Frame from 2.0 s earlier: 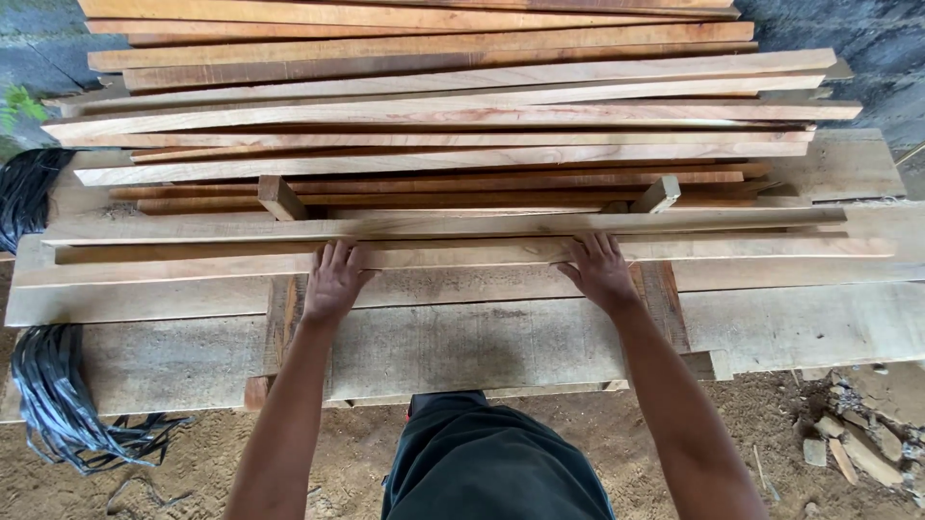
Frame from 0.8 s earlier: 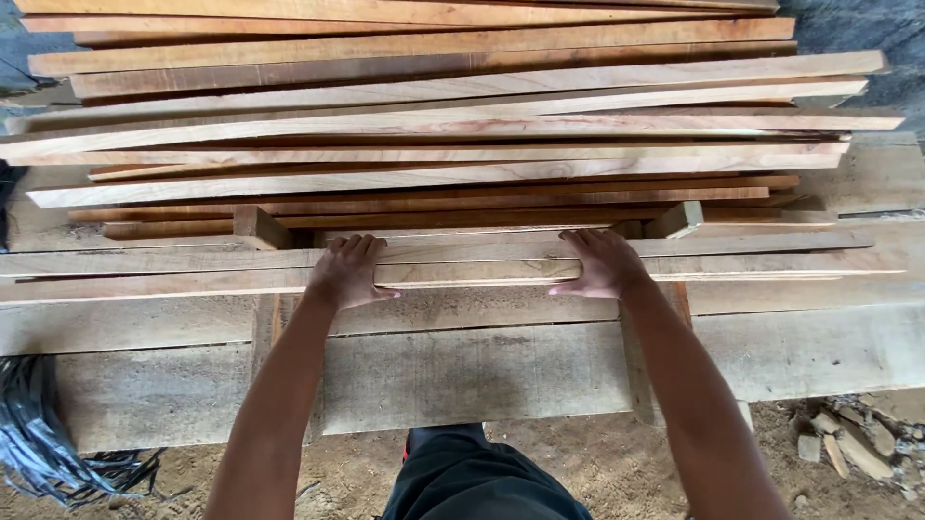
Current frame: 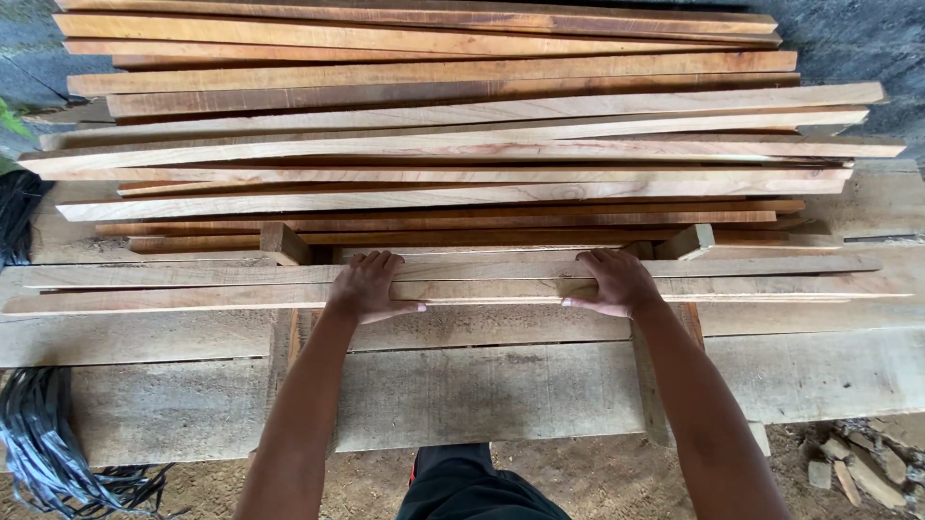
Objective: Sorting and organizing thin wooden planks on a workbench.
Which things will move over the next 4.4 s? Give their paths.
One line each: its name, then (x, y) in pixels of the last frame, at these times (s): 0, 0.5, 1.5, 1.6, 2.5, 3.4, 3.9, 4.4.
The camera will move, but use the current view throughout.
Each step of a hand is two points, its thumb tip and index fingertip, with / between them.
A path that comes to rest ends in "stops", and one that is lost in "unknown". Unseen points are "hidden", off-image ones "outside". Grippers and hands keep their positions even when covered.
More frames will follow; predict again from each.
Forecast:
bowed pale wooden plank: (451, 136) (451, 136) (451, 136) (451, 136) (451, 136) (451, 136) (471, 139) (479, 159)
left hand: (419, 308)/(398, 265) (403, 278)/(398, 266) (403, 278)/(399, 269) (403, 277)/(397, 269) (404, 281)/(397, 271) (385, 219)/(381, 219) (389, 165)/(370, 129) (380, 168)/(366, 151)
right hand: (573, 298)/(582, 261) (569, 297)/(582, 259) (570, 300)/(578, 261) (567, 300)/(579, 262) (563, 254)/(584, 275) (580, 214)/(587, 211) (576, 161)/(597, 115) (597, 151)/(607, 133)

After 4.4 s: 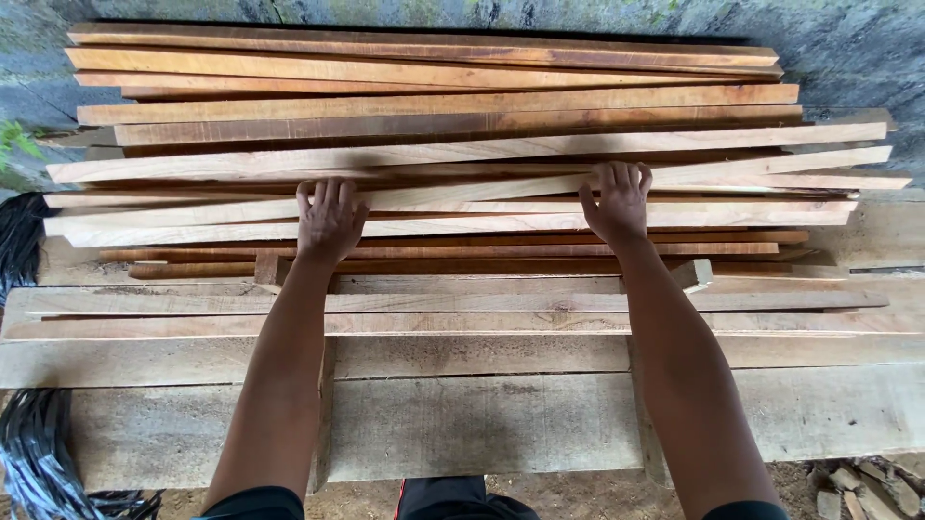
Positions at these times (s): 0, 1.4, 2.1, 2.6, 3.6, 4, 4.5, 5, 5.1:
pinkish plank with dark red grain: (499, 178) (489, 173) (480, 195) (468, 188) (465, 369) (463, 367) (461, 373) (463, 340) (459, 340)
bowed pale wooden plank: (465, 192) (448, 227) stops
left hand: (364, 202)/(350, 186) (364, 194)/(351, 158) (359, 206)/(358, 181) (340, 184)/(331, 169) (371, 397)/(336, 371) (377, 395)/(345, 368) (358, 400)/(347, 389) (355, 357)/(343, 355) (354, 358)/(342, 355)
right hand: (585, 185)/(594, 168) (569, 194)/(586, 154) (570, 210)/(587, 183) (589, 205)/(617, 184) (560, 385)/(586, 362) (556, 390)/(583, 362) (583, 389)/(593, 376) (580, 360)/(585, 348) (579, 358)/(584, 347)

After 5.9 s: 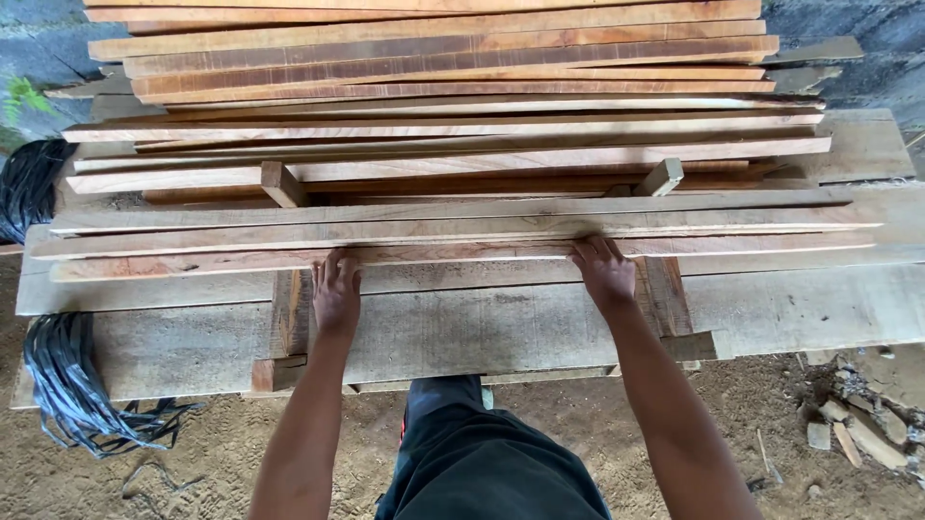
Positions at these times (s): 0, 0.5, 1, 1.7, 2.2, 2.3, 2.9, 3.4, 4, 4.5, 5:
pale cream wooden plank: (448, 127) (448, 127) (448, 127) (448, 127) (446, 113) (448, 116) (441, 124) (446, 134) (450, 141) (445, 218) (446, 254)
left hand: (361, 273)/(356, 265) (362, 264)/(354, 260) (367, 265)/(355, 259) (359, 156)/(348, 157) (357, 131)/(347, 110) (360, 135)/(353, 114) (361, 130)/(350, 121) (359, 148)/(345, 140) (330, 151)/(326, 140) (356, 229)/(325, 208) (378, 277)/(343, 252)
right hand: (572, 257)/(576, 246) (562, 255)/(577, 246) (562, 238)/(580, 239) (558, 163)/(568, 165) (561, 125)/(573, 102) (559, 124)/(569, 104) (557, 127)/(568, 110) (557, 137)/(572, 121) (586, 142)/(596, 124) (575, 227)/(588, 204) (565, 260)/(574, 238)

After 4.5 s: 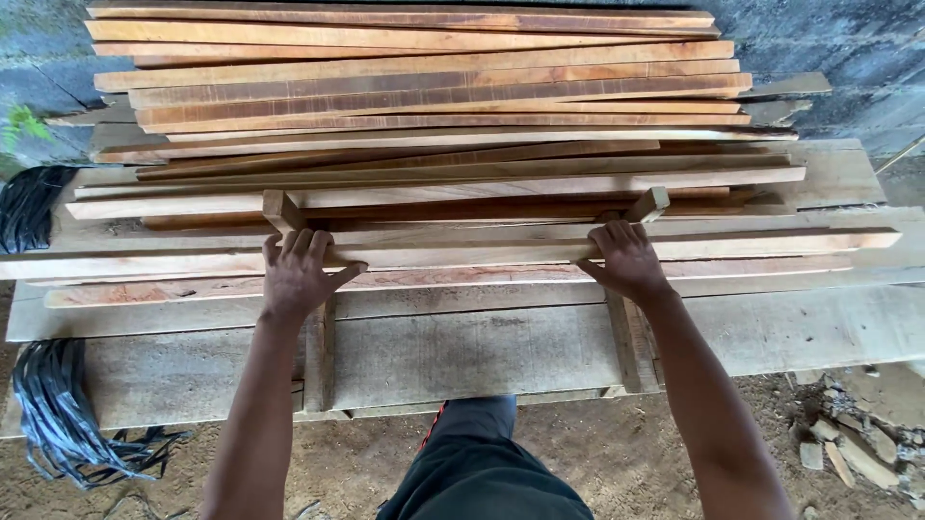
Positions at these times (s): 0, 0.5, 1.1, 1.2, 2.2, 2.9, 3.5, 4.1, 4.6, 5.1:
pale cream wooden plank: (451, 256) (451, 289) (453, 283) (453, 283) (459, 277) (459, 271) stops
left hand: (359, 266)/(328, 245) (381, 313)/(345, 286) (373, 299)/(355, 277) (371, 301)/(356, 276) (364, 288)/(361, 279) (405, 269)/(385, 226) stops
right hand: (581, 262)/(594, 239) (570, 293)/(579, 271) (564, 290)/(574, 264) (563, 290)/(573, 265) (569, 278)/(575, 266) (567, 263)/(586, 217) (564, 262)/(586, 214) (561, 264)/(583, 214) (539, 258)/(574, 213) (538, 248)/(574, 215)

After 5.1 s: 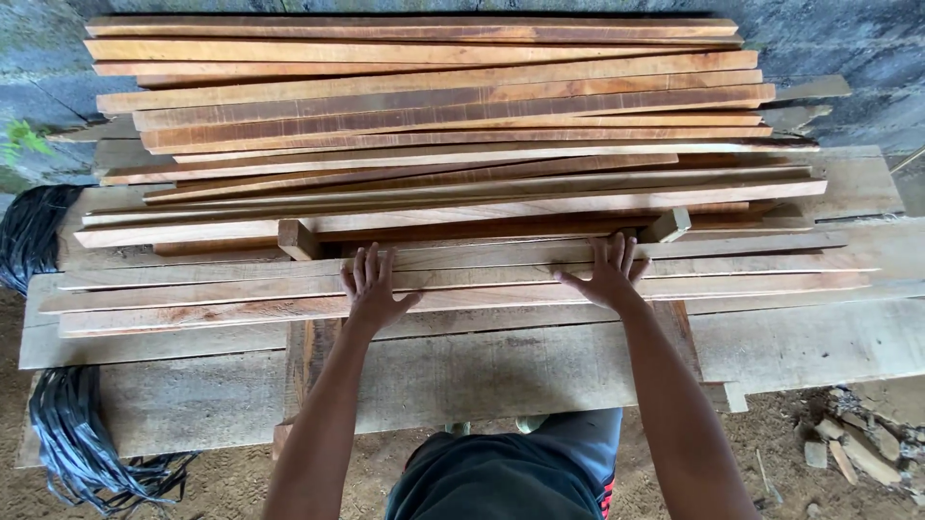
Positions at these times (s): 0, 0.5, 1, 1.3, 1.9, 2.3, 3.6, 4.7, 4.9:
whitish wooden plank: (454, 212) (454, 212) (463, 216) (462, 218) (469, 215) (470, 207) (473, 283) stops
left hand: (420, 296)/(395, 247) (410, 255)/(393, 243) (407, 233)/(389, 204) (397, 236)/(385, 218) (400, 235)/(385, 217) (384, 213)/(376, 202) (399, 303)/(385, 282) (412, 302)/(405, 267) (409, 302)/(398, 276)
right hand: (556, 272)/(590, 237) (563, 230)/(581, 221) (549, 214)/(564, 188) (554, 217)/(564, 185) (565, 221)/(579, 197) (572, 214)/(588, 188) (580, 287)/(591, 264) (556, 291)/(574, 257) (562, 290)/(581, 263)

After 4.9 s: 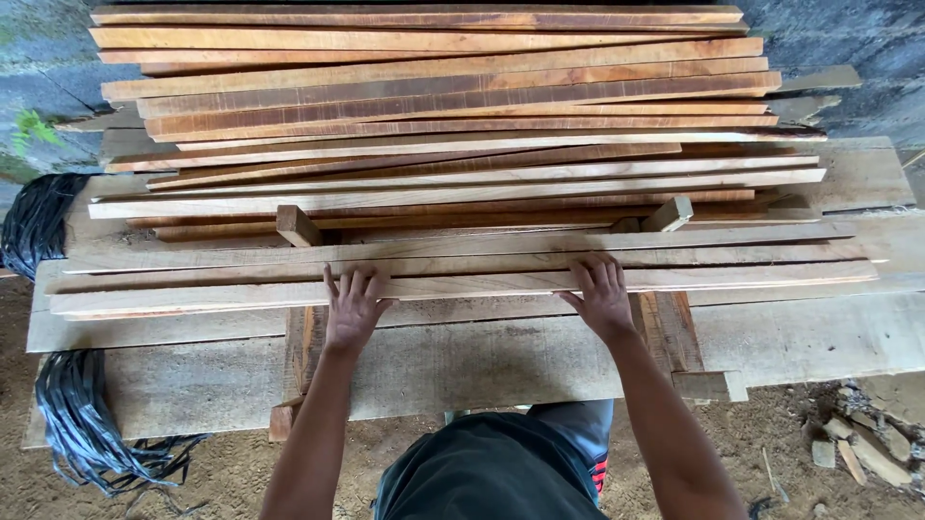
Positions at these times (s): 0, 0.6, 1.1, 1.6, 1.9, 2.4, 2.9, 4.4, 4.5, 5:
whitish wooden plank: (465, 285) (459, 284) (457, 290) (457, 309) (467, 314) (464, 312) (464, 313) (467, 323) (469, 321) (459, 278)
left hand: (394, 302)/(383, 275) (394, 295)/(372, 265) (410, 306)/(396, 266) (405, 312)/(387, 300) (403, 329)/(391, 312) (404, 325)/(384, 312) (394, 324)/(392, 314) (405, 338)/(386, 320) (400, 330)/(385, 320) (395, 295)/(384, 264)
right hand: (552, 289)/(571, 262) (559, 286)/(579, 257) (544, 295)/(557, 257) (561, 310)/(579, 283) (558, 315)/(568, 301) (555, 313)/(572, 292) (560, 312)/(563, 301) (556, 325)/(572, 303) (565, 319)/(574, 299) (558, 282)/(574, 256)

